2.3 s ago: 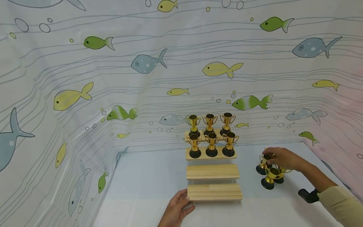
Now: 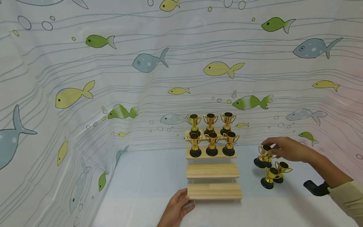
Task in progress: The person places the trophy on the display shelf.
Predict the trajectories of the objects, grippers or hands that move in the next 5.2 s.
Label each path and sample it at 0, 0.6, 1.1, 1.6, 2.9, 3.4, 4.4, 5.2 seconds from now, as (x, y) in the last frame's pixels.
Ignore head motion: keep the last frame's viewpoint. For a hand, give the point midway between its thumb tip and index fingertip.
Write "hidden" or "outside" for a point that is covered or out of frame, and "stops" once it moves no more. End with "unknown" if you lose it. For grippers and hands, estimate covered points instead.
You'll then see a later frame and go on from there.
small gold trophy with black base: (263, 156) (253, 159) (237, 162) (221, 163) (197, 164) stops
right hand: (262, 151) (253, 152) (236, 154) (219, 156) (191, 160) (190, 160) (232, 153) (279, 157)

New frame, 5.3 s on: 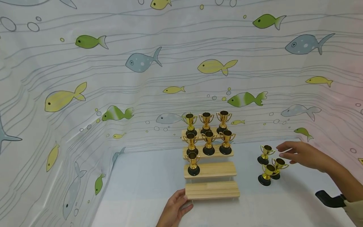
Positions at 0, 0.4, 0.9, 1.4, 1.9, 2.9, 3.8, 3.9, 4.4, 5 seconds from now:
small gold trophy with black base: (278, 168) (278, 168) (278, 168) (277, 168) (277, 167) (282, 161) (276, 154) (273, 155) (259, 156) (238, 158)
right hand: (277, 153) (278, 156) (275, 162) (273, 163) (273, 163) (279, 155) (273, 149) (271, 149) (255, 150) (234, 153)

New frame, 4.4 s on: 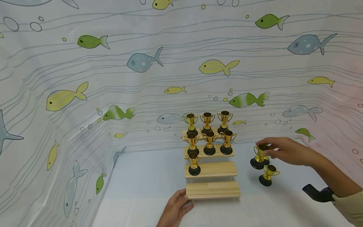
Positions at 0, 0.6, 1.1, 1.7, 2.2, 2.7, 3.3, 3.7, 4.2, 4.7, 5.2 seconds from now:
small gold trophy with black base: (260, 157) (239, 158) (224, 160) (217, 161) (214, 162) stops
right hand: (256, 151) (235, 153) (220, 154) (212, 154) (209, 156) (208, 157) (207, 158) (207, 158) (207, 157) (222, 154) (249, 153)

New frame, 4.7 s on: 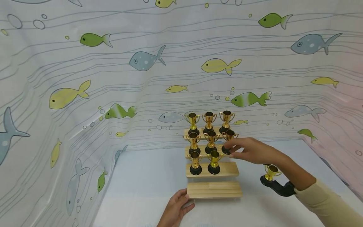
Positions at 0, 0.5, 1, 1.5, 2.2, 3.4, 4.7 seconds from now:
small gold trophy with black base: (269, 175) (269, 175) (269, 175) (269, 175) (270, 175) (270, 175) (264, 169)
right hand: (224, 153) (251, 153) (267, 159) (271, 165) (269, 168) (267, 171) (262, 165)

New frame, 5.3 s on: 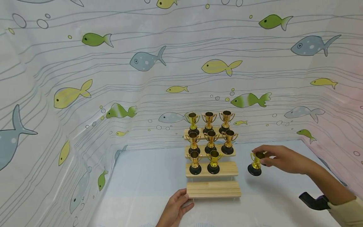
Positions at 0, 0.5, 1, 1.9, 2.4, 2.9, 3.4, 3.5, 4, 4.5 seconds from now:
small gold trophy with black base: (256, 163) (250, 161) (239, 159) (231, 161) stops
right hand: (254, 158) (248, 155) (236, 152) (227, 154) (226, 154) (226, 155) (231, 152) (236, 152) (261, 146) (269, 144)

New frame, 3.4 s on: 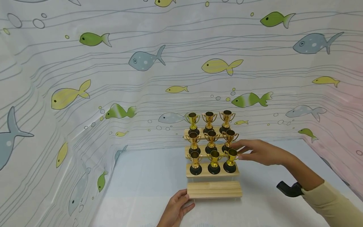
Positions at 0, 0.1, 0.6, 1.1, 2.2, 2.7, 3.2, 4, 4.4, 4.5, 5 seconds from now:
small gold trophy with black base: (268, 155) (268, 155) (268, 155) (268, 155) (268, 155) (268, 155) (267, 155) (269, 156) (267, 158) (265, 159) (261, 163)
right hand: (232, 153) (237, 152) (262, 146) (270, 144) (271, 147) (266, 148) (266, 149) (267, 150) (264, 152) (262, 154) (259, 158)

